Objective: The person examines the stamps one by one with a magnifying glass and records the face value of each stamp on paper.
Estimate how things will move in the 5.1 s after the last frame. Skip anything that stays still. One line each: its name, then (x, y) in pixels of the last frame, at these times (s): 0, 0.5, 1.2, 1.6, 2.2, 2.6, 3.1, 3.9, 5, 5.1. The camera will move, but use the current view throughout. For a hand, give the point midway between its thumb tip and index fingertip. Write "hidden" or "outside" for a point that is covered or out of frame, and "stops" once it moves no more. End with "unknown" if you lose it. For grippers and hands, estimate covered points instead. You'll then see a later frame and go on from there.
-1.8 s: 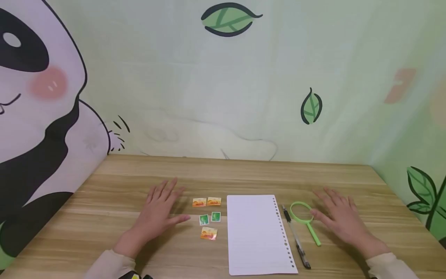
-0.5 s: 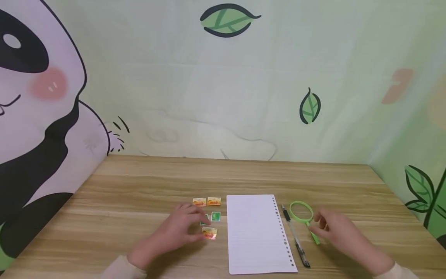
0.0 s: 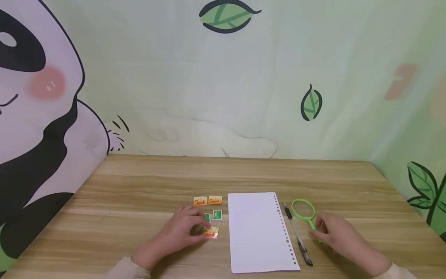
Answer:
green magnifying glass: (309, 219) (308, 219) (310, 212) (304, 202) (276, 200) (252, 213) (233, 229) (228, 238) (260, 209) (266, 206)
left hand: (208, 226) (209, 226) (208, 226) (208, 226) (208, 226) (208, 226) (207, 226) (206, 224) (216, 216) (218, 214)
right hand: (303, 225) (304, 226) (306, 219) (303, 210) (278, 206) (259, 217) (242, 229) (238, 236) (265, 213) (268, 211)

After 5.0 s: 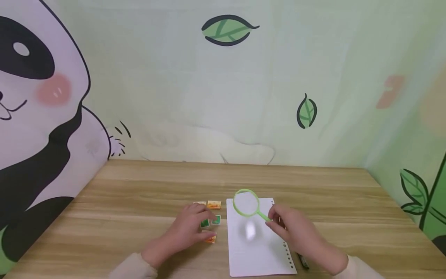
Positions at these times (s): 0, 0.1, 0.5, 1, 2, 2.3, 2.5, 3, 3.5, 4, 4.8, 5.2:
green magnifying glass: (257, 212) (263, 210) (279, 205) (299, 210) (310, 221) stops
black and clear pen: (295, 239) (295, 239) (295, 239) (295, 239) (295, 239) (295, 239) (295, 239) (295, 239) (295, 239) (295, 239) (294, 225) (289, 214)
left hand: (214, 220) (216, 218) (224, 217) (228, 219) stops
right hand: (262, 216) (266, 214) (279, 211) (297, 216) (309, 225) (308, 226) (306, 222) (297, 210) (284, 219) (279, 225) (279, 214) (279, 206)

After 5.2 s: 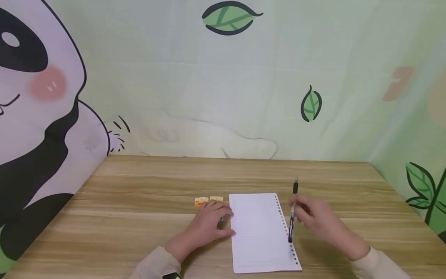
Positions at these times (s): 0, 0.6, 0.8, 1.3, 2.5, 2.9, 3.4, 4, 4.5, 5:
black and clear pen: (293, 210) (285, 209) (287, 208) (295, 197) (291, 198) (292, 200) (287, 192) (270, 203) (269, 208) (272, 209)
right hand: (283, 202) (278, 204) (279, 204) (276, 197) (267, 194) (265, 194) (257, 186) (242, 198) (240, 201) (242, 204)

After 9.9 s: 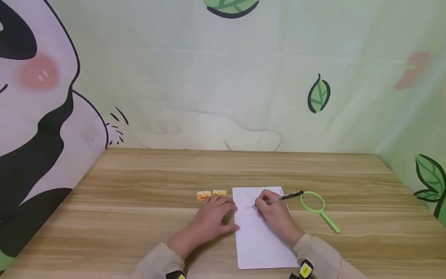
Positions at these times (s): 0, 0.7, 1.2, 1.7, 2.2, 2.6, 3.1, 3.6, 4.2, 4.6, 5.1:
black and clear pen: (279, 199) (279, 199) (279, 199) (279, 199) (278, 198) (279, 198) (280, 198) (284, 198) (295, 206) (291, 217) (294, 217)
right hand: (252, 198) (253, 199) (253, 199) (252, 199) (253, 199) (254, 198) (254, 191) (255, 190) (264, 191) (274, 193) (285, 187)

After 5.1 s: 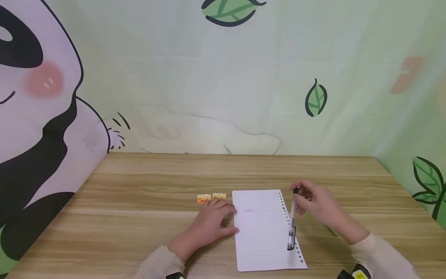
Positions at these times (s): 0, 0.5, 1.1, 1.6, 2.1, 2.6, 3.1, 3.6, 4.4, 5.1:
green magnifying glass: (321, 213) (321, 213) (321, 213) (321, 213) (321, 213) (321, 213) (321, 213) (321, 213) (321, 214) (302, 189)
black and clear pen: (293, 219) (303, 221) (307, 233) (306, 237) stops
right hand: (284, 190) (288, 191) (287, 203) (285, 208) (285, 210) (287, 207) (303, 202) (315, 211) (317, 216) (301, 193)

